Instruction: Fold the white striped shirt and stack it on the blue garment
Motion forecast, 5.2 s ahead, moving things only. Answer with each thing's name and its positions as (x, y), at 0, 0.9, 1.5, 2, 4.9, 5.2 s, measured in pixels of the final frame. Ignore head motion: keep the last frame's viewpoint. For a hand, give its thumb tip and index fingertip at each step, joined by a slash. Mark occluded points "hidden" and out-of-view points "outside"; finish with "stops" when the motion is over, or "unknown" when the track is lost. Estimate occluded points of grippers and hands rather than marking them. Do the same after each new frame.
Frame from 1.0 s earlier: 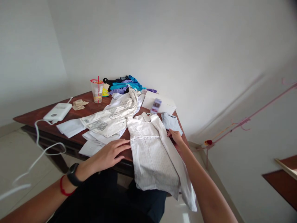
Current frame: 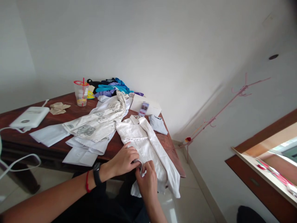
white striped shirt: (149, 152) (152, 150) (158, 156) (154, 153) (149, 146) (151, 150)
right hand: (140, 168)/(143, 174) (167, 172)/(163, 170) (179, 177)/(177, 183) (179, 172)/(179, 180) (184, 149)/(182, 149) (176, 154)/(172, 152)

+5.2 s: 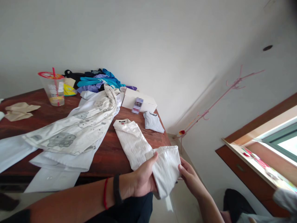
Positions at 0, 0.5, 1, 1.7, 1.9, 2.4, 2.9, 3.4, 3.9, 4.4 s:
white striped shirt: (148, 158) (141, 157) (142, 157) (144, 157) (143, 158) (145, 158) (141, 161) (141, 154) (138, 147) (138, 143)
left hand: (156, 152)/(174, 167) (142, 158)/(146, 160) (135, 161)/(142, 152) (136, 184)/(157, 173) (136, 180)/(154, 167) (145, 174)/(152, 167) (133, 161)/(133, 152) (137, 153)/(139, 143) (135, 140)/(134, 125) (135, 130)/(132, 123)
right hand: (177, 163)/(171, 158) (156, 161)/(155, 164) (160, 163)/(160, 172) (165, 167)/(164, 160) (169, 169)/(166, 162) (159, 174)/(158, 157) (153, 161)/(150, 169) (151, 150)/(147, 156) (147, 139)/(146, 145) (148, 134)/(149, 140)

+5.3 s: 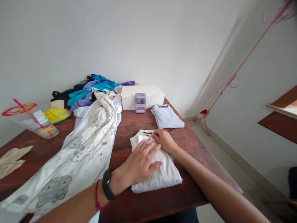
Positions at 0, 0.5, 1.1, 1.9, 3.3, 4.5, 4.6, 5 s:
white striped shirt: (155, 164) (154, 163) (154, 162) (152, 163) (155, 164) (154, 163) (157, 167) (156, 171)
left hand: (163, 164)/(162, 146) (161, 163)/(157, 144) (163, 173)/(163, 150) (165, 186)/(161, 154) (153, 154)/(148, 137) (139, 137)/(133, 129) (142, 137)/(141, 135) (149, 148)/(150, 141)
right hand: (153, 134)/(153, 137) (156, 136)/(157, 138) (159, 136)/(160, 138) (138, 162)/(133, 150) (147, 144)/(142, 133) (150, 139)/(147, 133) stops

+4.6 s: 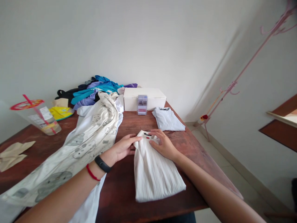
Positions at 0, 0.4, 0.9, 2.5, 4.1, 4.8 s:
white striped shirt: (157, 168) (156, 172) (154, 172) (149, 150) hidden (169, 116)
left hand: (143, 138)/(142, 136) (150, 148)/(151, 143) (149, 145)/(150, 139) (137, 128)/(141, 126) (143, 134)/(144, 138) (143, 134)/(145, 139)

